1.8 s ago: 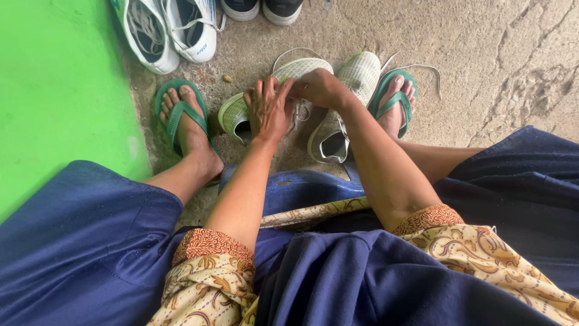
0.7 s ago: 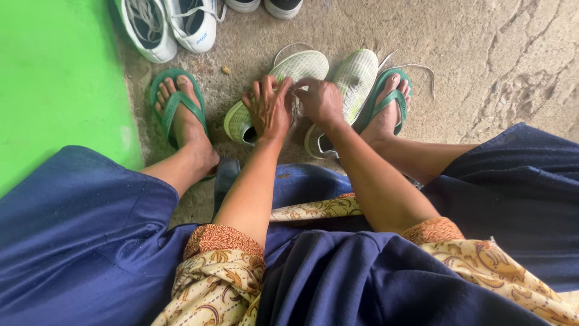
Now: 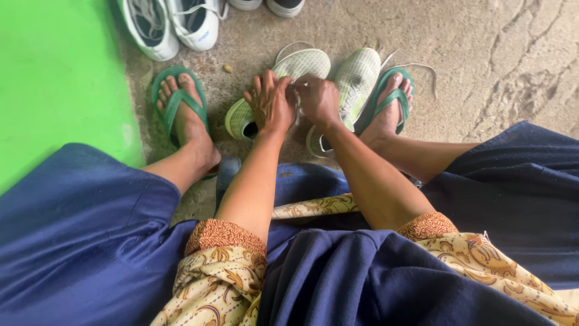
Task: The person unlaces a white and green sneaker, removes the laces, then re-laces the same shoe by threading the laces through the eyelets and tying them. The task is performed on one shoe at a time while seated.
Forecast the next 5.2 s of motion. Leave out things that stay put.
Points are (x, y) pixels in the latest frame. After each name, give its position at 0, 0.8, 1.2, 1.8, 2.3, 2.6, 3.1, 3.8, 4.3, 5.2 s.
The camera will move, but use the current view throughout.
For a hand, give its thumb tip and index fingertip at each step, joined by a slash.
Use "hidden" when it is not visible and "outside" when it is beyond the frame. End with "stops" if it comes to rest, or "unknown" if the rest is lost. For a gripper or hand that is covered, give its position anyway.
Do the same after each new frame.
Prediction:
white and green knit sneaker: (277, 91) (286, 83) (286, 86) (284, 86) (285, 87) (284, 88) (284, 87) (282, 87) (287, 85) (288, 84)
white shoelace: (297, 95) (308, 94) (305, 94) (301, 95) (303, 96) (302, 96) (301, 96) (301, 95) (305, 95) (308, 96)
left hand: (289, 93)/(290, 81) (286, 79)/(280, 83) (287, 85)/(290, 83) (296, 87)/(305, 86) (291, 79)/(300, 77) (291, 82)/(299, 79) (292, 81)/(302, 79) (292, 81)/(301, 79) (300, 71)/(306, 74) (310, 81)/(313, 83)
right hand: (299, 84)/(298, 83) (310, 75)/(308, 76) (305, 84)/(308, 78) (306, 74)/(305, 73) (308, 75)/(308, 74) (308, 78)/(310, 78) (307, 79)/(306, 71) (303, 74)/(303, 74) (314, 70)/(311, 73) (313, 74)/(315, 78)

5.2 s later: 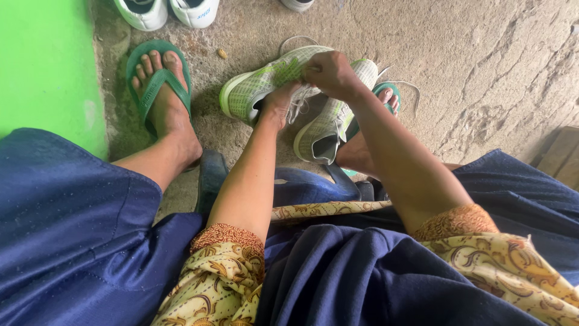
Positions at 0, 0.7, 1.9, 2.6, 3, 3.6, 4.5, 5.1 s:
white and green knit sneaker: (278, 81) (278, 81) (277, 64) (273, 77) (250, 74) (262, 80) (255, 81) (247, 79)
white shoelace: (299, 94) (300, 92) (312, 102) (318, 120) (311, 118) (306, 105) (324, 88) (312, 77)
left hand: (301, 81)/(302, 83) (294, 78)/(299, 83) (300, 80)/(295, 69) (290, 87)/(278, 71) (262, 74)/(261, 94) (275, 81)/(269, 69) (260, 79)/(253, 72) (252, 78)/(245, 81)
right hand: (306, 73)/(308, 78) (330, 54)/(322, 48) (318, 63)/(320, 66) (323, 84)/(317, 83) (324, 88)/(318, 86) (314, 83)/(311, 85) (349, 56)/(340, 55) (340, 55)/(331, 61)

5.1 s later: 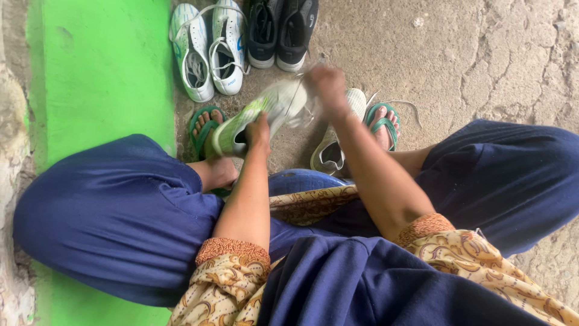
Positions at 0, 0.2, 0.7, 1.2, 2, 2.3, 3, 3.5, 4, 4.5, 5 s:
white and green knit sneaker: (260, 116) (263, 121) (268, 113) (266, 128) (272, 100) (275, 100) (274, 101) (275, 99) stops
white shoelace: (298, 96) (301, 80) (292, 97) (297, 86) (293, 92) (295, 92) (295, 94) (298, 94) (302, 95) (296, 95) (300, 98)
left hand: (262, 113)/(259, 119) (264, 116)/(261, 119) (267, 111)/(270, 110) (260, 121)/(263, 122) (283, 103)/(283, 104) (288, 103)/(286, 106) (286, 105)/(285, 103) (288, 102)/(286, 100) (284, 104)/(276, 97) (288, 102)/(287, 100) (291, 103)/(283, 100)
right hand: (315, 77)/(308, 82) (326, 45)/(321, 51) (289, 107)/(296, 108) (323, 62)/(318, 70) (294, 102)/(295, 109) (295, 99)/(295, 104) (301, 98)/(301, 100) (298, 103)/(304, 102) (309, 93)/(312, 104) (296, 104)/(300, 102) (302, 98)/(303, 102)

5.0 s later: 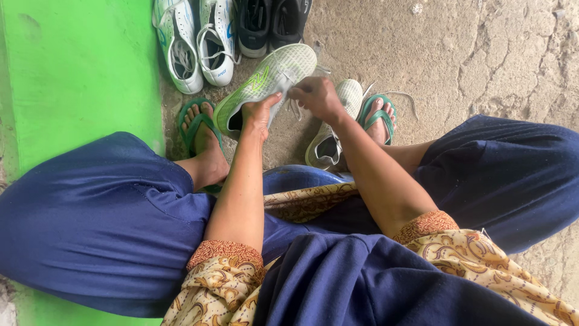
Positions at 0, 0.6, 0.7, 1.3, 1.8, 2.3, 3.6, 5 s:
white and green knit sneaker: (265, 90) (262, 99) (262, 100) (260, 106) (262, 116) (262, 114) (266, 113) (267, 115)
white shoelace: (289, 91) (283, 95) (283, 95) (273, 100) (282, 108) stops
left hand: (280, 96)/(271, 93) (276, 101)/(271, 96) (274, 101)/(270, 97) (254, 103)/(261, 102) (272, 116)/(265, 115) (283, 124)/(270, 113) (285, 113)/(274, 109) (281, 111)/(275, 117)
right hand: (292, 91)/(293, 95) (288, 101)/(291, 98) (286, 102)/(290, 98) (277, 111)/(281, 102) (288, 111)/(289, 114) (286, 118)/(287, 118) (284, 116)/(287, 116) (284, 114)/(286, 116)

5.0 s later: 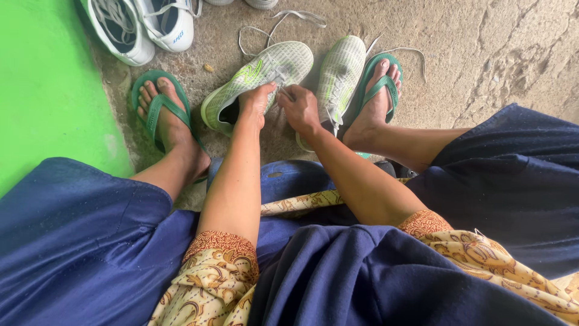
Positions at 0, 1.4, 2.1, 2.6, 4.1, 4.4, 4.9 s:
white and green knit sneaker: (258, 86) (258, 87) (258, 87) (256, 86) (266, 85) (267, 84) (264, 70)
white shoelace: (280, 81) (281, 82) (281, 81) (281, 80) (283, 79) (283, 78) (270, 57)
left hand: (275, 83)/(268, 87) (276, 88)/(269, 82) (278, 86)/(268, 84) (279, 87)/(267, 81) (278, 80)/(282, 80) (277, 83)/(280, 84) (266, 74)/(274, 74)
right hand: (280, 94)/(282, 95) (283, 95)/(284, 95) (279, 95)/(286, 91) (282, 91)/(284, 90) (286, 91)/(288, 88) (287, 90)/(290, 87) (276, 87)/(287, 78)

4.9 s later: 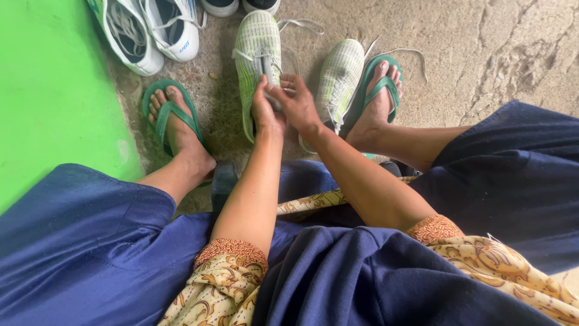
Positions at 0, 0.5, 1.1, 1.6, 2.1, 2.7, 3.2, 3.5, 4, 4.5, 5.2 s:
white and green knit sneaker: (260, 74) (265, 88) (247, 105) (243, 106) (240, 103) (238, 101) (243, 102) (244, 101) (242, 102) (243, 99) (258, 104)
white shoelace: (264, 62) (266, 70) (249, 86) (238, 86) (238, 84) (236, 84) (240, 87) (240, 87) (237, 84) (254, 84) (283, 87)
left hand: (262, 79)/(270, 78) (264, 94)/(267, 95) (244, 89)/(241, 89) (232, 89)/(230, 90) (231, 87)/(227, 85) (232, 89)/(228, 86) (233, 96)/(230, 89) (234, 96)/(233, 90) (240, 96)/(234, 88) (257, 97)/(239, 81) (270, 114)/(265, 104)
right hand: (271, 91)/(282, 82) (283, 96)/(286, 78) (260, 118)/(258, 92) (248, 91)/(247, 87) (245, 92)/(248, 88) (243, 93)/(244, 90) (246, 91)/(245, 87) (245, 94)/(246, 88) (233, 83)/(230, 81) (253, 83)/(263, 88) (287, 76)/(293, 74)

